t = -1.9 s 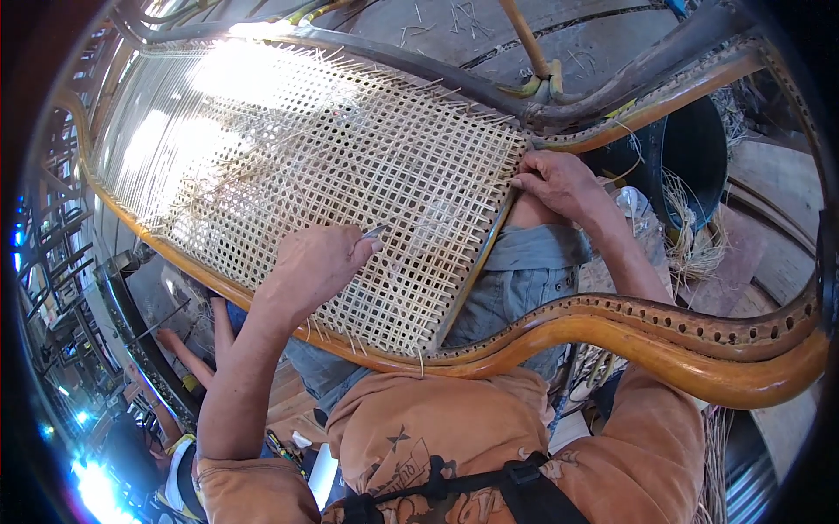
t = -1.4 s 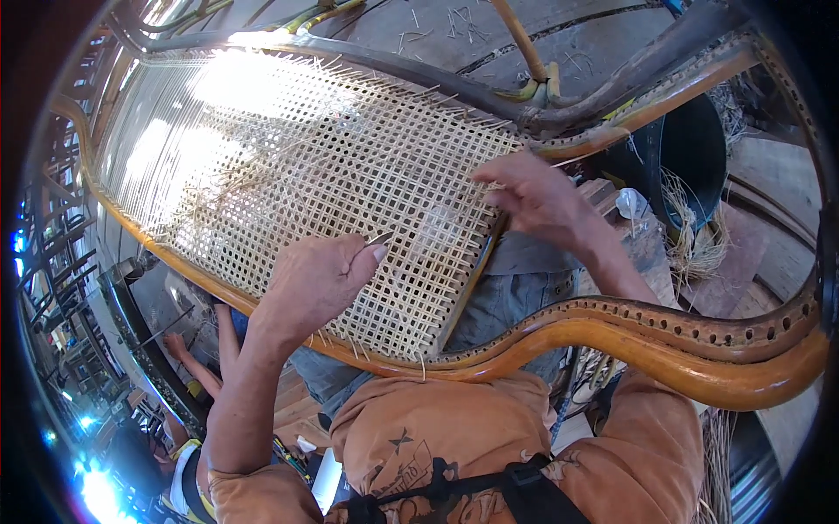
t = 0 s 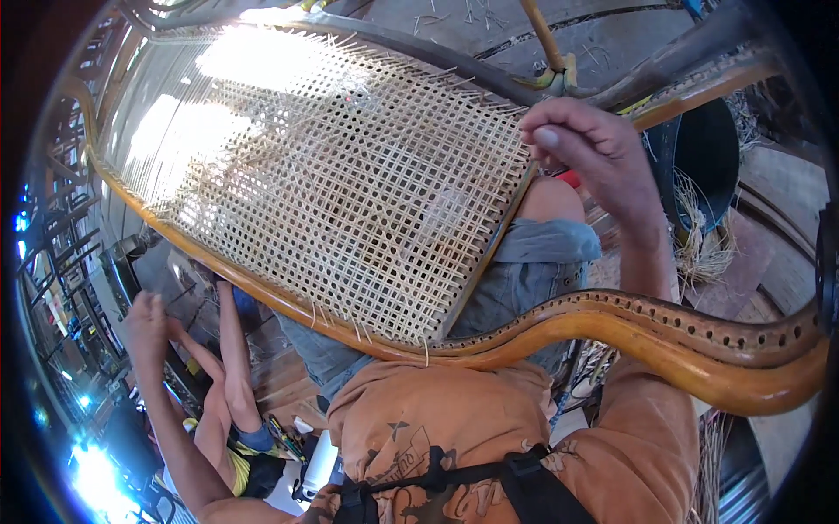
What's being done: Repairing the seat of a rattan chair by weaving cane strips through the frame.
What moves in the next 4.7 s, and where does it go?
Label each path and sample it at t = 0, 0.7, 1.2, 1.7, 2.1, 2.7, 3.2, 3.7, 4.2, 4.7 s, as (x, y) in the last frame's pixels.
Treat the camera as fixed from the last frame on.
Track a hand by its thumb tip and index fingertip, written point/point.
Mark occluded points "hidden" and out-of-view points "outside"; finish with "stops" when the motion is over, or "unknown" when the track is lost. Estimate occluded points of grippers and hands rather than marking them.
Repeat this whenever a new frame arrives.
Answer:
small knife with dark handle: hidden (479, 155) (533, 154) (409, 141) (425, 140) (410, 143) (318, 140) (424, 143) (404, 146) (313, 180)
thin cane strip: (505, 139) (553, 178) (533, 175) (527, 181) (525, 181) (520, 174) (481, 158) (526, 176) (503, 165) (459, 180)
left hand: (156, 296)/(155, 300) (469, 174)/(454, 175) (528, 171)/(507, 162) (483, 160)/(475, 159) (485, 168)/(480, 165) (494, 168)/(478, 166) (470, 152)/(424, 161) (479, 172)/(474, 172) (480, 169)/(467, 166) (408, 174)/(390, 183)
right hand: (537, 136)/(523, 128) (604, 196)/(598, 186) (552, 179)/(548, 168) (545, 186)/(540, 190) (537, 188)/(542, 189) (536, 177)/(535, 182) (493, 165)/(495, 167) (517, 180)/(520, 188) (512, 177)/(512, 171) (517, 184)/(506, 169)

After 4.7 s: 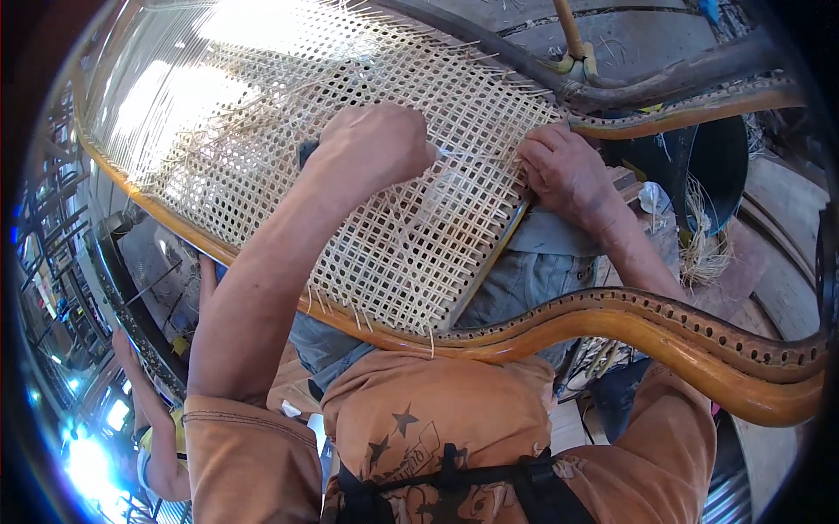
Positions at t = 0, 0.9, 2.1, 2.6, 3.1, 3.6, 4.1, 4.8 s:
small knife with dark handle: (309, 153) (311, 183) hidden (453, 160) (365, 161) (313, 180) (491, 134) (495, 138)
thin cane strip: (472, 160) (548, 164) (542, 159) (495, 162) (463, 167) (448, 170) (590, 170) (616, 171)
left hand: (417, 150)/(396, 159) (430, 159)/(397, 172) (450, 115)/(413, 118) (446, 168)/(430, 176) (399, 175)/(386, 193) (333, 195)/(322, 208) (474, 161)/(461, 173) (495, 163)/(474, 175)
right hand: (532, 169)/(522, 152) (571, 174)/(575, 169) (565, 160)/(561, 153) (539, 164)/(545, 173) (538, 154)/(555, 150) (537, 156)/(556, 154) (658, 182)/(666, 199) (694, 183)/(704, 197)

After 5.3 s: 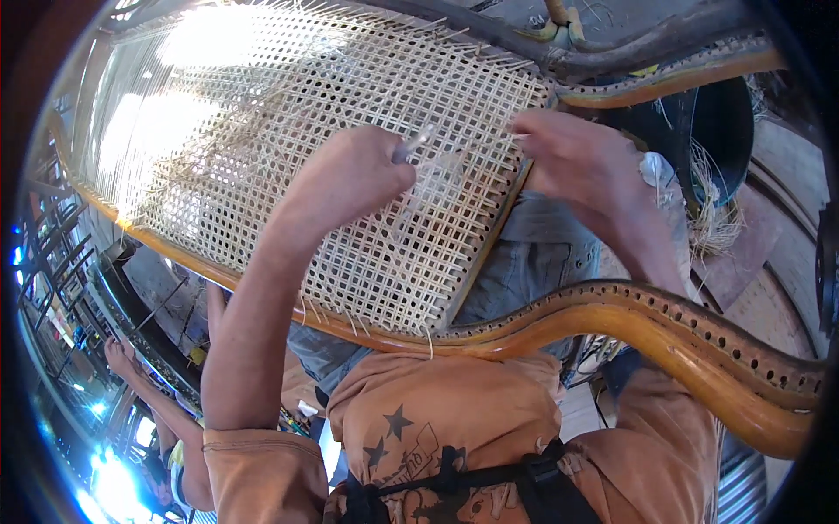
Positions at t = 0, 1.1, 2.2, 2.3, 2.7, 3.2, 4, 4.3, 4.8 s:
small knife with dark handle: (408, 148) (476, 123) (470, 126) (464, 127) (471, 152) (425, 176) (233, 276) (220, 284) (342, 194)
thin cane strip: (478, 141) (511, 135) (530, 137) (527, 139) (511, 147) (480, 159) (406, 177) (388, 185) (425, 165)
left hand: (395, 171)/(381, 188) (464, 137)/(445, 136) (468, 140)/(436, 152) (468, 144)/(438, 158) (454, 154)/(440, 153) (409, 179)/(400, 170) (238, 271)/(228, 276) (226, 277)/(220, 282) (268, 154)/(264, 136)
right hand: (547, 133)/(535, 113) (534, 144)/(535, 134) (548, 131)/(568, 143) (541, 131)/(557, 139) (529, 137)/(538, 139) (520, 135)/(531, 139) (531, 137)/(537, 130) (524, 134)/(529, 131) (586, 143)/(583, 141)

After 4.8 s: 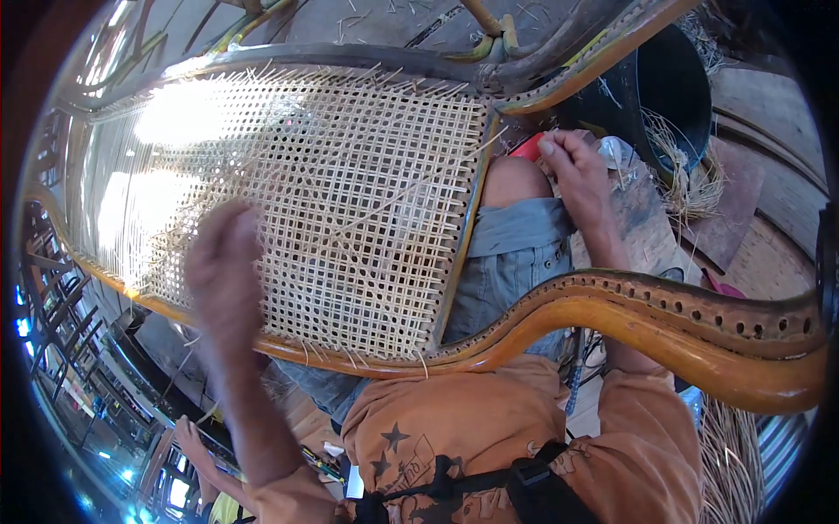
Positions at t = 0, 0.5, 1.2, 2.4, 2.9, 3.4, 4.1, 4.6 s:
small knife with dark handle: (322, 241) (481, 120) hidden (442, 150) (443, 153) (445, 148) (458, 115) (494, 125)
thin cane strip: (387, 203) hidden hidden (483, 133) (490, 131) (494, 129) hidden hidden
small glue applicator stick: hidden hidden (617, 158) (511, 131) (514, 128) (517, 134) (588, 172) (609, 185)
left hand: (249, 217)/(244, 201) (495, 141)/(486, 147) (479, 136)/(476, 124) (485, 136)/(482, 136) (485, 135)/(482, 139) (489, 136)/(485, 138) (450, 137)/(439, 134) (465, 136)/(460, 129)
right hand: (541, 147)/(539, 145) (596, 212)/(592, 207) (612, 177)/(615, 169) (531, 148)/(531, 137) (530, 146)/(533, 136) (536, 149)/(533, 140) (593, 189)/(591, 182) (614, 200)/(612, 196)

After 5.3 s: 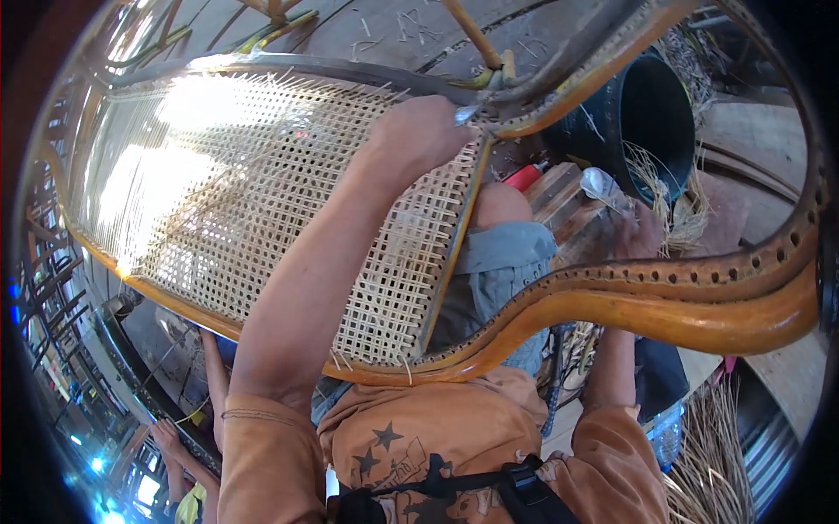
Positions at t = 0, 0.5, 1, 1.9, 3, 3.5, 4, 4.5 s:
small knife with dark handle: (463, 115) (420, 187) (411, 193) (384, 201) (505, 170) (501, 171) (500, 165) (426, 203)
thin cane strip: hidden (461, 170) (390, 292) (350, 308) (370, 319) (376, 299) (362, 327) hidden
left hand: (452, 148)/(437, 142) (403, 199)/(393, 195) (404, 206)/(390, 210) (380, 211)/(371, 224) (402, 209)/(378, 209) (402, 209)/(380, 221) (395, 216)/(375, 221) (290, 321)/(247, 269)
right hand: (630, 210)/(636, 202) (480, 169)/(477, 155) (481, 172)/(479, 162) (471, 169)/(495, 163) (518, 179)/(525, 178) (519, 179)/(525, 173) (510, 168)/(523, 166) (763, 269)/(748, 233)

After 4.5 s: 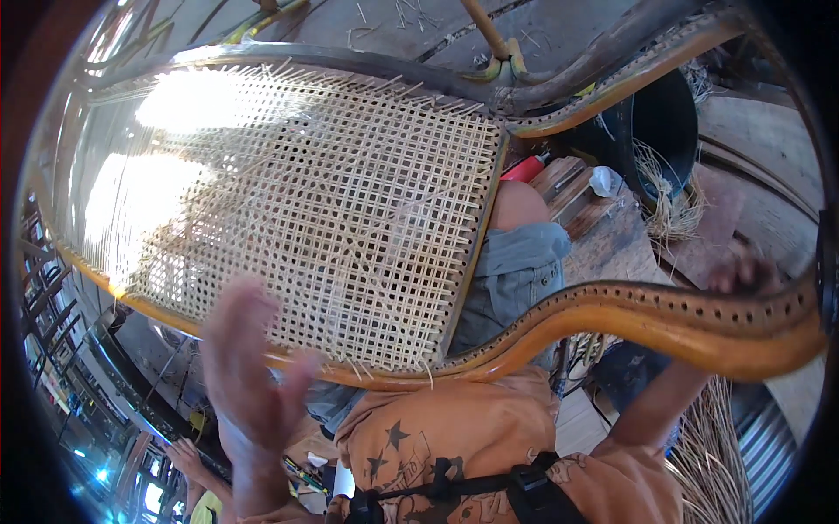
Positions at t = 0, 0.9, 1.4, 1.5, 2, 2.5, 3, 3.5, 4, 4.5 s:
small knife with dark handle: (444, 211) (294, 312) (446, 218) (406, 196) (376, 198) (368, 177) (362, 158) (344, 172) (248, 207) (345, 164)
long cane strip: hidden (420, 206) (404, 137) (404, 137) (409, 171) (565, 172) (566, 183) (548, 168) (388, 189) (524, 150)
left hand: (318, 349)/(266, 300) (311, 326)/(322, 330) (471, 166)/(475, 184) (414, 143)/(432, 160) (404, 188)/(402, 194) (420, 187)/(398, 202) (424, 180)/(420, 164) (417, 187)/(414, 172) (367, 207)/(330, 203) (411, 186)/(414, 171)
right hand: (761, 279)/(749, 245) (436, 172)/(418, 167) (331, 117)/(327, 103) (417, 153)/(421, 139) (423, 174)/(416, 163) (475, 173)/(479, 163) (476, 167)/(477, 159) (480, 176)/(479, 167) (415, 177)/(422, 161) (457, 184)/(453, 175)

